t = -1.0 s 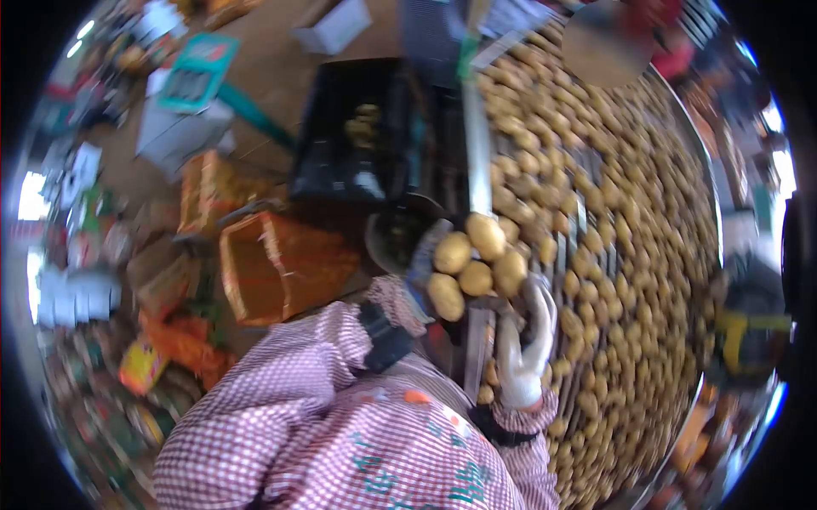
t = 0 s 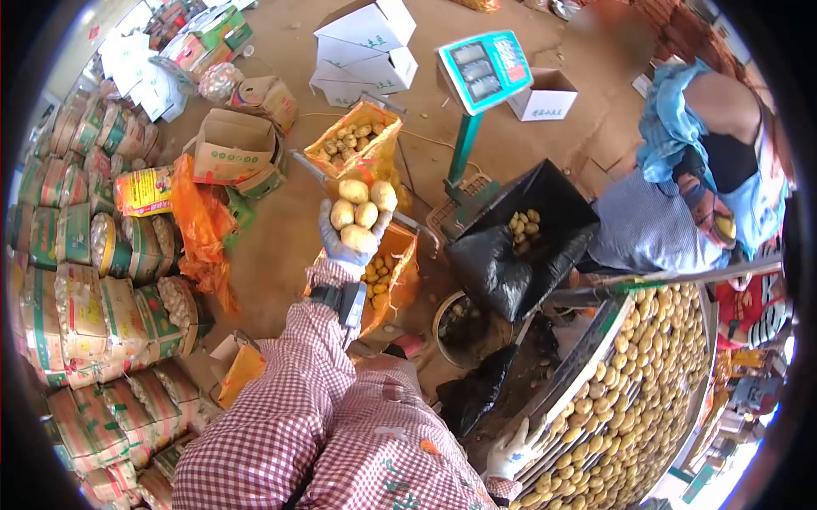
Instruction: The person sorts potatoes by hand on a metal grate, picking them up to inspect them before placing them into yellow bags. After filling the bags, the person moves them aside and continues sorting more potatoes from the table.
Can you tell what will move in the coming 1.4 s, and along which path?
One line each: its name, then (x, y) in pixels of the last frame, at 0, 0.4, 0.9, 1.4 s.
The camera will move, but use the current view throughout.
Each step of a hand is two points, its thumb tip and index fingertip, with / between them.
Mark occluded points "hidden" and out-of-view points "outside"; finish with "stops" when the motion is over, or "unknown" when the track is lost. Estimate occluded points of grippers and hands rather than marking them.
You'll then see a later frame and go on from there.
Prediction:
handful of yellow potatoes: (360, 213) (339, 146) hidden hidden
left hand: (324, 200)/(355, 189) (315, 146)/(337, 146) (437, 277)/(452, 285) (510, 466)/(532, 461)
right hand: (511, 437)/(528, 420) (512, 438)/(526, 423) (511, 434)/(526, 419) outside

